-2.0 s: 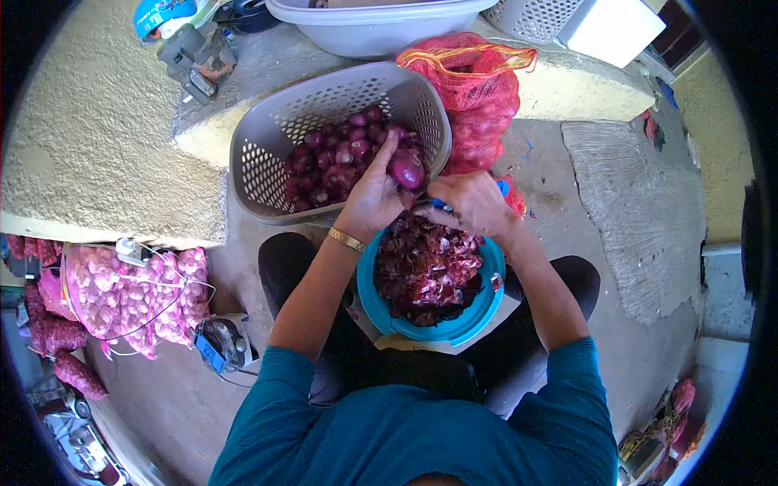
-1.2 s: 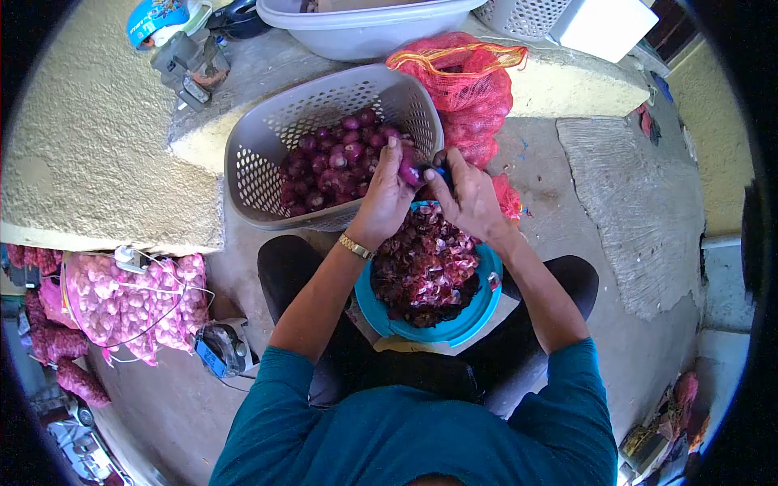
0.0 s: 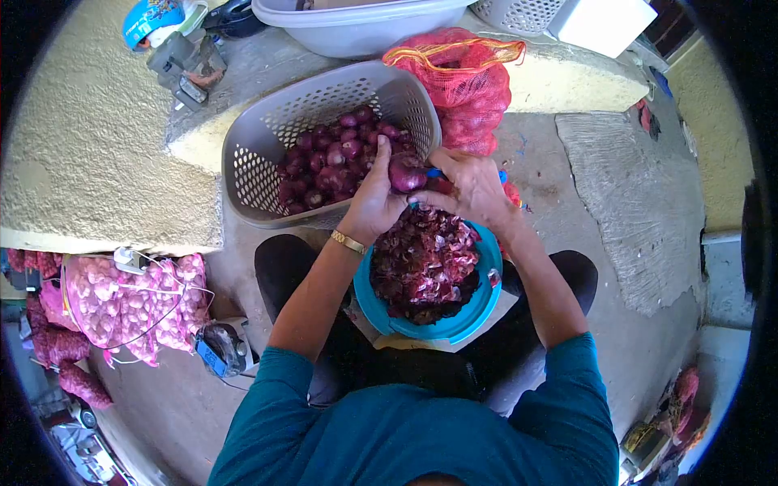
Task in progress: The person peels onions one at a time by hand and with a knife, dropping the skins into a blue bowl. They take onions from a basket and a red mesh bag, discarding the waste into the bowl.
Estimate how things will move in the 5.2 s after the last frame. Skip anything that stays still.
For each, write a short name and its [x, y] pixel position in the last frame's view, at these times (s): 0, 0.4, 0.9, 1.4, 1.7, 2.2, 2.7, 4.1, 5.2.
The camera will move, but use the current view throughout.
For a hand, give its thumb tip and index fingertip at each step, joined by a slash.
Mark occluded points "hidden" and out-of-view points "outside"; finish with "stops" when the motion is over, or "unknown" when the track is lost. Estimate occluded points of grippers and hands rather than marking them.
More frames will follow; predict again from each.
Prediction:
blue utility knife: [442, 174] [441, 179] [443, 181] [442, 183] [446, 184] [452, 203] [444, 174] stops
right hand: [417, 198]/[434, 163] [420, 198]/[437, 170] [419, 198]/[440, 173] [420, 201]/[438, 175] [428, 191]/[424, 171] [431, 223]/[439, 205] [422, 195]/[441, 163] stops

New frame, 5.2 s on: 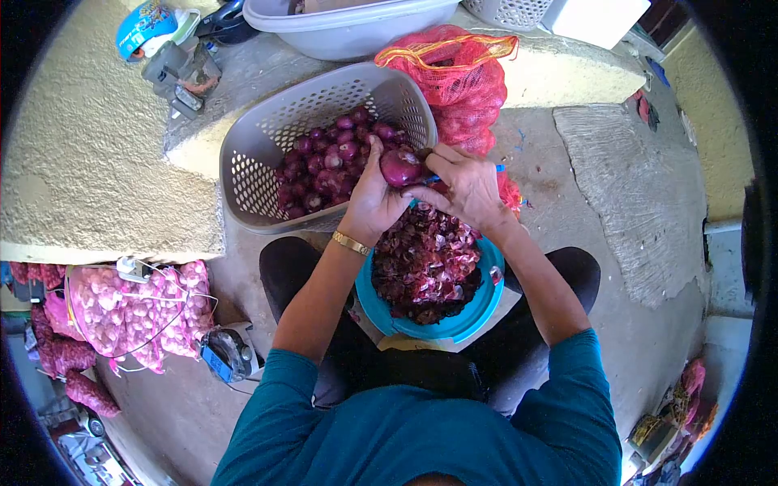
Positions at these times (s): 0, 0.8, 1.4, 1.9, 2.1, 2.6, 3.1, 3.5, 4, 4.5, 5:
blue utility knife: [440, 177] [440, 181] [450, 204] [463, 163] [461, 174] [442, 223] [466, 182] [476, 182] [472, 195] [486, 197] [479, 172]
glossy purple onion: [401, 168] [400, 167] [392, 157] [380, 152] [355, 152] hidden hidden hidden hidden hidden hidden
left hand: [371, 135]/[413, 138] [369, 137]/[410, 139] [364, 131]/[407, 132] [349, 133]/[375, 129] [319, 145]/[369, 133] [431, 66]/[438, 56] [461, 79]/[460, 73] [464, 87]/[461, 81] [467, 89]/[469, 77] [467, 89]/[470, 77] [368, 133]/[402, 136]
right hand: [411, 197]/[433, 166] [413, 190]/[433, 171] [428, 227]/[438, 201] [435, 169]/[454, 160] [440, 160]/[454, 159] [433, 193]/[430, 199] [461, 171]/[448, 170] [471, 172]/[459, 169] [468, 187]/[456, 181] [480, 183]/[474, 181] [469, 160]/[456, 159]

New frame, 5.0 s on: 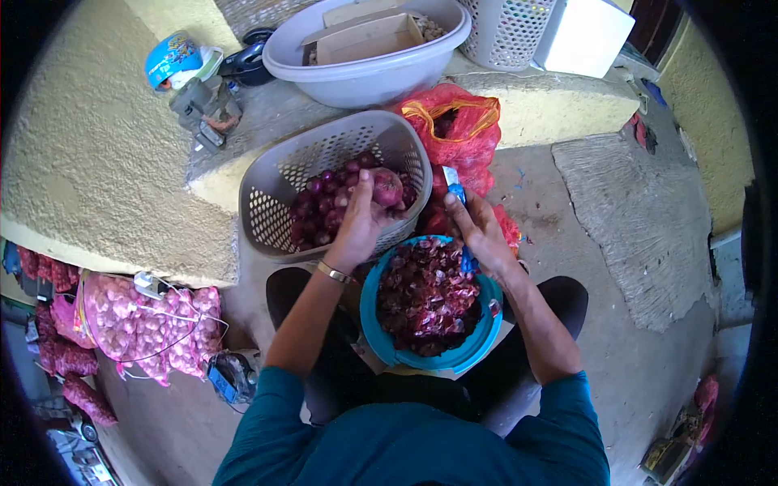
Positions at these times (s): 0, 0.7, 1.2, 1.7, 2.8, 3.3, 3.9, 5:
blue utility knife: [459, 207] [449, 199] [445, 209] [438, 210] [434, 199] [438, 250] [437, 232] [445, 196]
red onion with papery skin: [385, 188] [423, 204] [424, 211] [415, 199] [410, 189] [388, 179] [396, 182] [409, 189]
left hand: [365, 175]/[395, 178] [395, 176]/[429, 202] [416, 178]/[434, 210] [394, 183]/[416, 188] [383, 175]/[415, 177] [358, 169]/[378, 163] [376, 174]/[393, 166] [394, 178]/[410, 184]
right hand: [449, 197]/[441, 196] [420, 220]/[450, 199] [423, 221]/[447, 208] [417, 210]/[432, 222] [410, 201]/[428, 206] [417, 271]/[440, 249] [419, 259]/[441, 242] [429, 201]/[448, 200]

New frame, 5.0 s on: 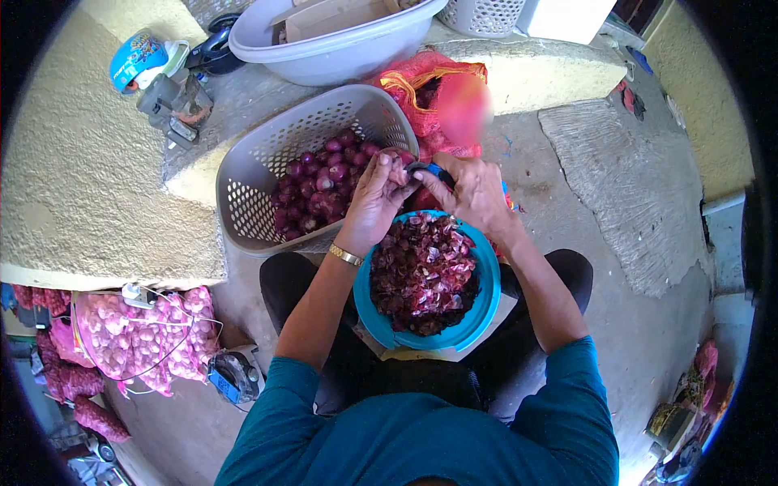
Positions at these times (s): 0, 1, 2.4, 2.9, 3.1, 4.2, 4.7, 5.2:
blue utility knife: [436, 171] [443, 174] [439, 171] [441, 174] [443, 177] [426, 199] [430, 203] [453, 159]
left hand: [379, 155]/[397, 160] [384, 156]/[401, 176] [381, 156]/[404, 157] [387, 153]/[402, 167] [389, 154]/[402, 168] [368, 150]/[398, 151] [363, 142]/[388, 145] [404, 160]/[418, 150]
right hand: [420, 178]/[440, 175] [418, 181]/[448, 180] [416, 184]/[447, 178] [418, 184]/[452, 182] [418, 184]/[453, 185] [418, 203]/[410, 190] [423, 220]/[419, 201] [425, 165]/[424, 159]

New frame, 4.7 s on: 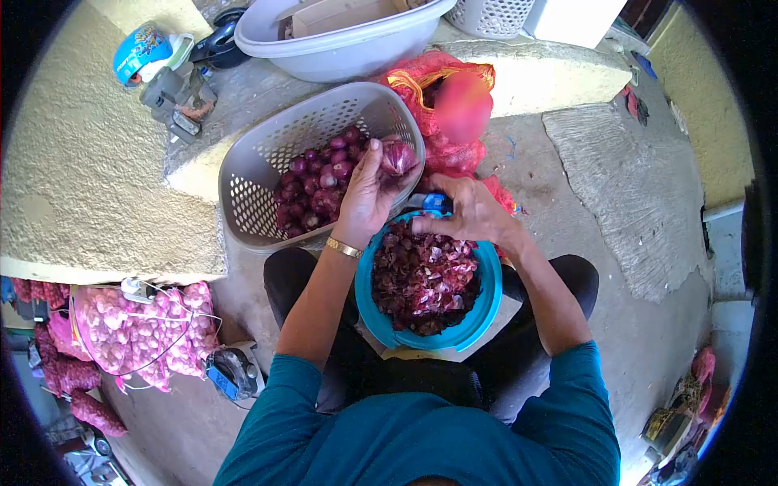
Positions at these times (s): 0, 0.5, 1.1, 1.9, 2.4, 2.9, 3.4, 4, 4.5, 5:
blue utility knife: [436, 203] [461, 160] [445, 167] [437, 166] [441, 165] [451, 165] [465, 181] [444, 171] [454, 158] [455, 161]
red onion with papery skin: [396, 158] [414, 162] [409, 164] [407, 165] [403, 165] [414, 176] [401, 168] [405, 175] [412, 176] [413, 175]
left hand: [371, 140]/[396, 143] [413, 159]/[426, 150] [425, 167]/[414, 157] [426, 170]/[411, 157] [419, 170]/[402, 154] [429, 193]/[417, 159] [419, 188]/[411, 150] [417, 186]/[404, 155] [423, 192]/[416, 156] [432, 191]/[419, 158]
right hand: [429, 220]/[426, 201] [433, 165]/[432, 159] [453, 174]/[457, 171] [451, 177]/[451, 174] [454, 179]/[456, 176] [434, 173]/[442, 168] [444, 198]/[452, 193] [429, 178]/[437, 180] [442, 169]/[449, 167] [430, 164]/[435, 165]

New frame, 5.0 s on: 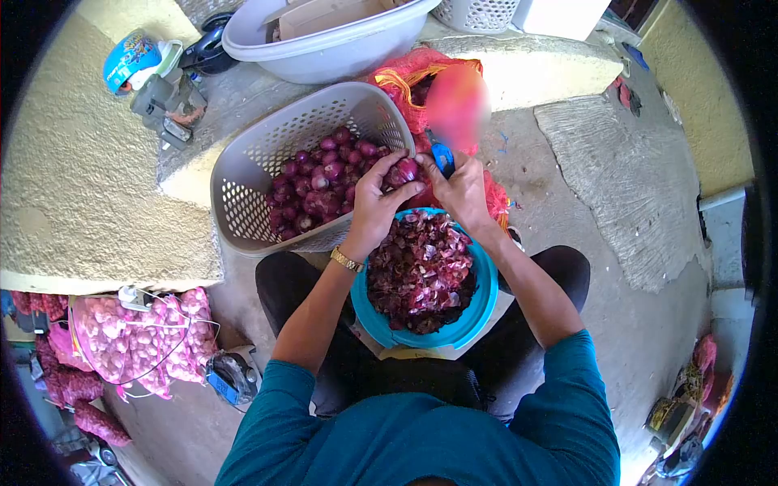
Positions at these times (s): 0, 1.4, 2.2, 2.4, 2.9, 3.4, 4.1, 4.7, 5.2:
blue utility knife: [444, 158] [450, 167] [458, 147] [456, 155] [450, 162] [439, 159] [465, 156] [444, 179] [460, 159]
red onion with papery skin: [402, 174] [402, 163] [400, 160] [402, 162] [404, 164] [405, 165] [402, 158] [393, 156] [398, 159]
left hand: [422, 189]/[408, 157] [420, 181]/[394, 153] [413, 176]/[391, 152] [413, 177]/[393, 153] [421, 182]/[395, 153] [420, 184]/[399, 156] [396, 166]/[397, 140] [374, 154]/[386, 141] [386, 161]/[393, 138]
right hand: [418, 162]/[424, 163] [426, 167]/[429, 172] [440, 159]/[444, 162] [428, 160]/[427, 157] [429, 168]/[435, 173] [425, 171]/[433, 164] [432, 170]/[445, 167] [418, 195]/[416, 190] [421, 164]/[422, 155]

